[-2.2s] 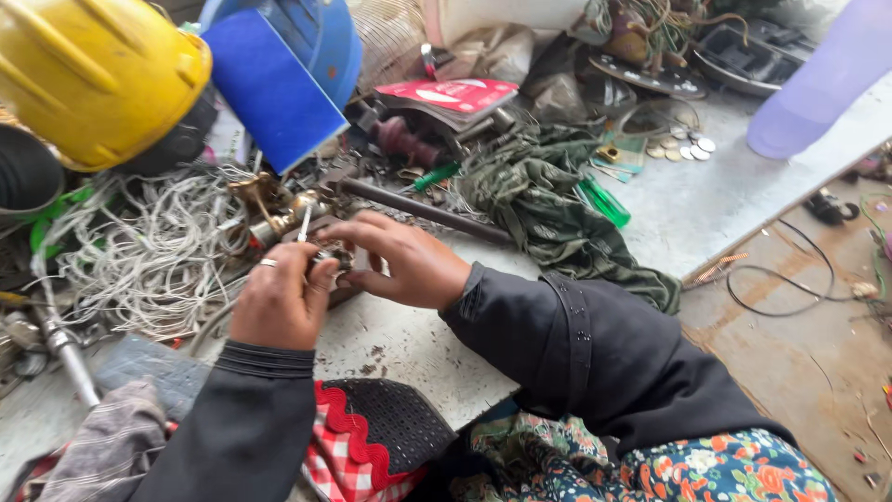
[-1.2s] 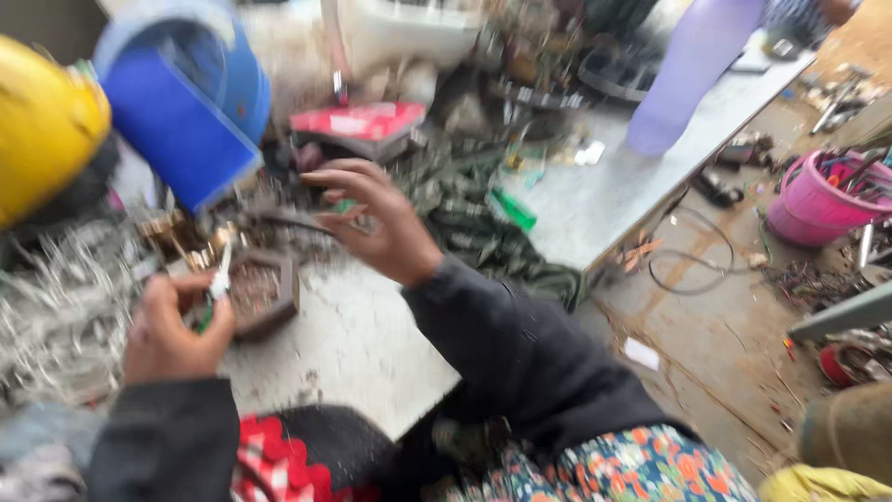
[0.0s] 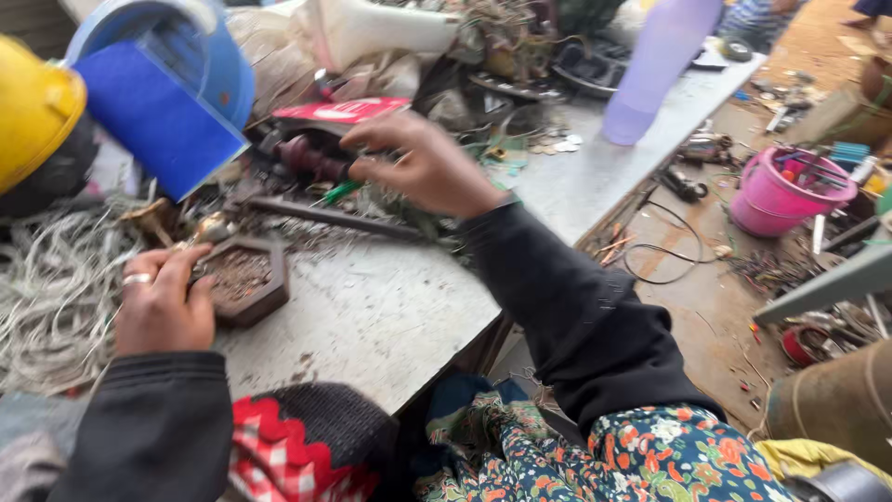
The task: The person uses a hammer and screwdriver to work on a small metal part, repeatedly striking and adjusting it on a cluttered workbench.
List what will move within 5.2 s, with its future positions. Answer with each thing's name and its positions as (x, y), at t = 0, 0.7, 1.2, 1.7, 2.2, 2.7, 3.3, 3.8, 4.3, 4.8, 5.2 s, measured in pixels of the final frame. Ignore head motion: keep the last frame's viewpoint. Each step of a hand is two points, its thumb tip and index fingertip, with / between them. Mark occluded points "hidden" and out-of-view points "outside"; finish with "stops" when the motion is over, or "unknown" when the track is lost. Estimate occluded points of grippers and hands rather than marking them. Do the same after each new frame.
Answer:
dark metal hammer: (323, 215) (296, 216) (262, 210) (251, 218) (222, 274) (254, 231) (256, 216) (274, 214) (258, 224) (228, 229) (278, 186)
green screwdriver with yellow collar: (190, 266) (176, 254) (186, 282) (191, 262) hidden hidden hidden (179, 302) (186, 294) (197, 277) (198, 282)
left hand: (217, 273)/(208, 239) (238, 278)/(218, 263) (224, 279)/(208, 257) (175, 244)/(157, 222) (183, 243)/(177, 222) (234, 290)/(204, 225) (223, 286)/(201, 238) (216, 293)/(202, 284) (215, 291)/(200, 275) (174, 291)/(154, 242) (160, 287)/(136, 238)
right hand: (365, 165)/(358, 135) (335, 227)/(315, 193) (314, 217)/(286, 177) (320, 227)/(289, 185) (296, 275)/(254, 246) (311, 241)/(282, 201) (297, 242)/(268, 193) (291, 243)/(264, 196) (301, 246)/(270, 202) (304, 241)/(272, 241) (327, 206)/(316, 156)

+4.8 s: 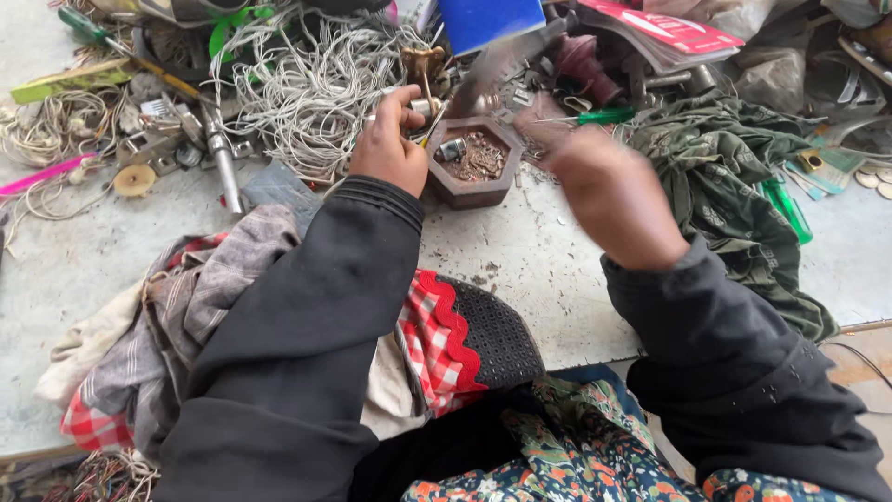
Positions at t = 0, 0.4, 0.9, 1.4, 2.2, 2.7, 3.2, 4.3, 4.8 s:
small cylindrical metal part: (450, 149) (450, 149) (454, 139) (476, 140) (502, 173) (480, 157) (467, 138) (513, 165) (517, 162)
dark metal hammer: (537, 119) (597, 93) (581, 110) (565, 144) (594, 163) stops
green screwdriver with yellow collar: (425, 139) (423, 144) (428, 104) hidden hidden hidden hidden hidden hidden
left hand: (402, 143)/(411, 89) (394, 133)/(400, 78) (456, 159)/(447, 127) (473, 154)/(478, 127) (494, 171)/(508, 155) (456, 139)/(467, 128) (454, 150)/(455, 108) (492, 184)/(503, 150) (492, 181)/(500, 145)
right hand: (551, 160)/(525, 145) (595, 134)/(619, 71) (576, 134)/(575, 75) (560, 159)/(558, 119) (501, 197)/(508, 170) (505, 182)/(505, 136) (700, 55)/(737, 54) (504, 194)/(498, 156) (514, 173)/(498, 165)

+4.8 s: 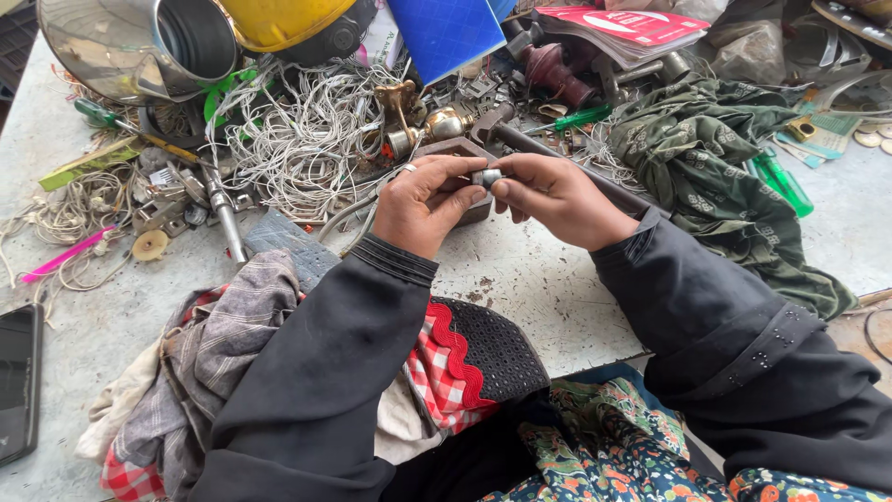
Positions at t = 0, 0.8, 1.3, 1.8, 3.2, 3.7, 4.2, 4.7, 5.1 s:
small cylindrical metal part: (486, 179) (490, 183) (500, 190) (495, 180) (487, 185) (467, 208) (460, 217) (464, 201) (468, 208)
left hand: (479, 196)/(480, 161) (499, 205)/(492, 165) (508, 207)/(499, 177) (490, 186)/(490, 160) (477, 189)/(478, 181) (469, 212)/(454, 190) (465, 216)/(433, 212) (466, 202)/(440, 200) (468, 204)/(451, 199)
right hand: (500, 185)/(485, 179) (508, 198)/(495, 171) (500, 211)/(487, 183) (497, 205)/(488, 189) (491, 209)/(497, 179) (473, 237)/(470, 197) (466, 238)/(465, 209) (465, 226)/(465, 198) (465, 228)/(466, 227)

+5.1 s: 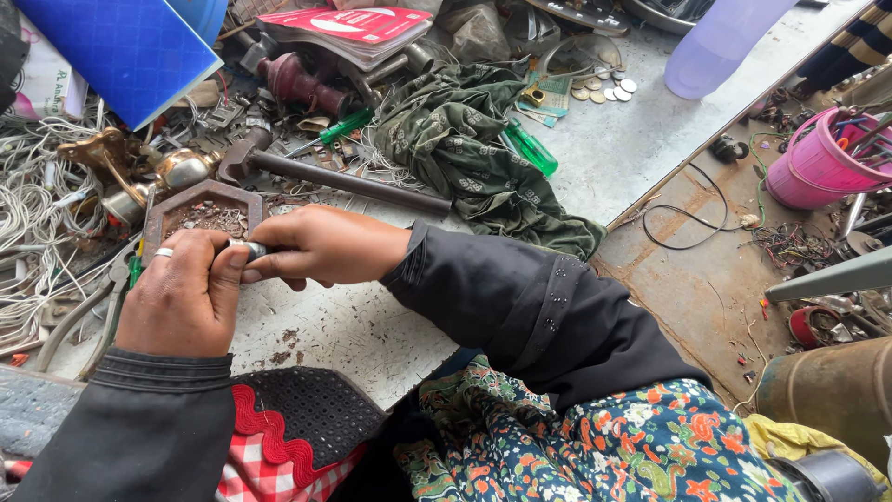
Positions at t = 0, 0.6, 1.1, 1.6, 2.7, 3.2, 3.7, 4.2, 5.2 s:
small cylindrical metal part: (248, 251) (238, 238) (237, 239) (241, 237) (239, 228) (249, 233) (247, 212) (222, 207) (235, 210)
left hand: (244, 248)/(225, 247) (228, 245)/(226, 224) (238, 245)/(230, 225) (239, 248)/(231, 221) (237, 234)/(223, 212) (249, 240)/(234, 215) (241, 228)/(239, 192) (235, 225)/(196, 168) (244, 228)/(215, 201)
right hand: (250, 276)/(258, 271) (256, 248)/(244, 259) (255, 246)/(243, 257) (255, 241)/(241, 241) (737, 45)/(683, 63) (839, 92)/(752, 88) (431, 166)/(424, 151) (247, 233)/(216, 192) (261, 206)/(239, 188)

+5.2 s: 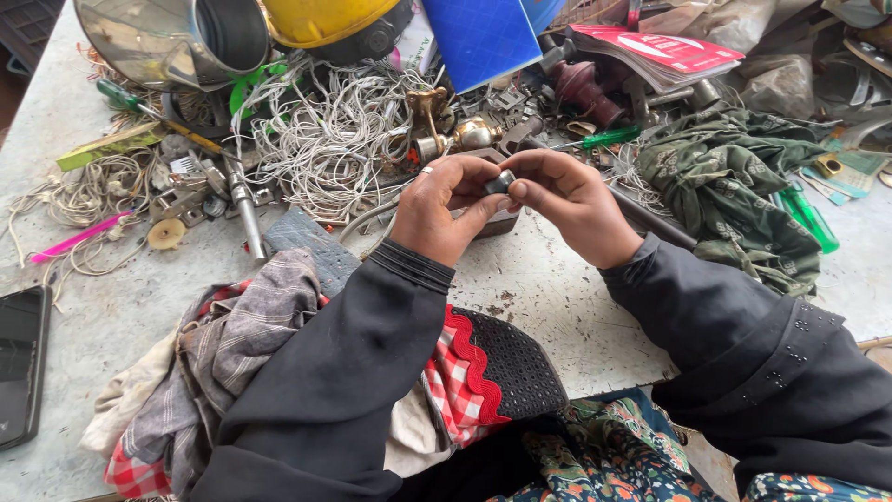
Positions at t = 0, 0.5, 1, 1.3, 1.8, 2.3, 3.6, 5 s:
left hand: (504, 200)/(494, 171) (491, 185)/(489, 155) (490, 185)/(502, 168) (491, 186)/(500, 170) (485, 187)/(485, 161) (492, 185)/(496, 166) (491, 184)/(491, 168) (490, 196)/(492, 169)
right hand: (519, 187)/(505, 166) (511, 193)/(500, 159) (504, 207)/(504, 182) (502, 210)/(506, 188) (504, 208)/(501, 164) (521, 181)/(501, 165) (509, 200)/(502, 163) (504, 203)/(505, 170)

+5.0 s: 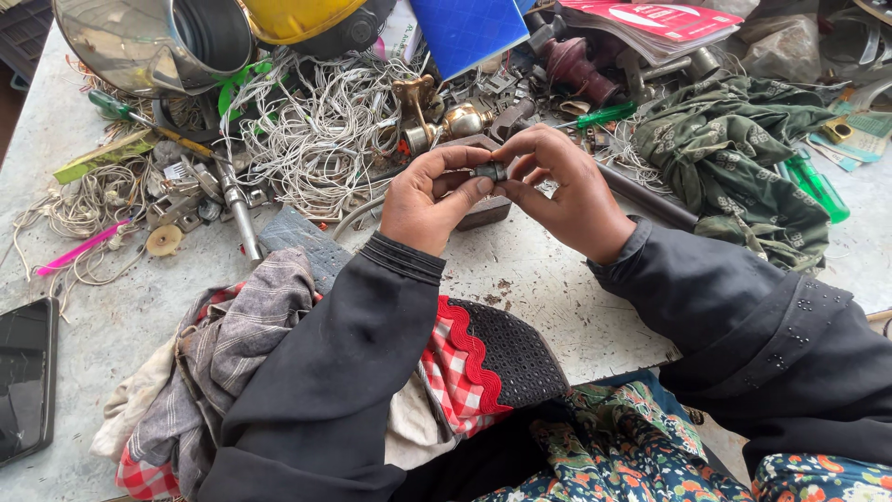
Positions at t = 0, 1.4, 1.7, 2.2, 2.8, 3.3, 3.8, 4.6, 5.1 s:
small cylindrical metal part: (491, 172) (473, 181) (467, 181) (464, 184) (471, 181) (476, 174) (454, 151) (436, 136) (408, 126)
green-handled screwdriver with steel shaft: (588, 120) (588, 120) (588, 120) (588, 120) (588, 120) (588, 120) (585, 119) (574, 82) (498, 150)
left hand: (484, 182)/(485, 155) (463, 186)/(458, 169) (462, 185)/(453, 167) (471, 199)/(461, 171) (466, 194)/(470, 164) (481, 189)/(474, 159) (461, 161)/(460, 125) (439, 149)/(432, 111) (412, 137)/(400, 106)
right hand: (499, 189)/(498, 155) (476, 198)/(472, 165) (472, 191)/(459, 167) (480, 183)/(458, 168) (492, 182)/(470, 157) (559, 121)/(544, 104) (607, 113)/(592, 103) (576, 114)/(582, 90) (515, 180)/(486, 140)

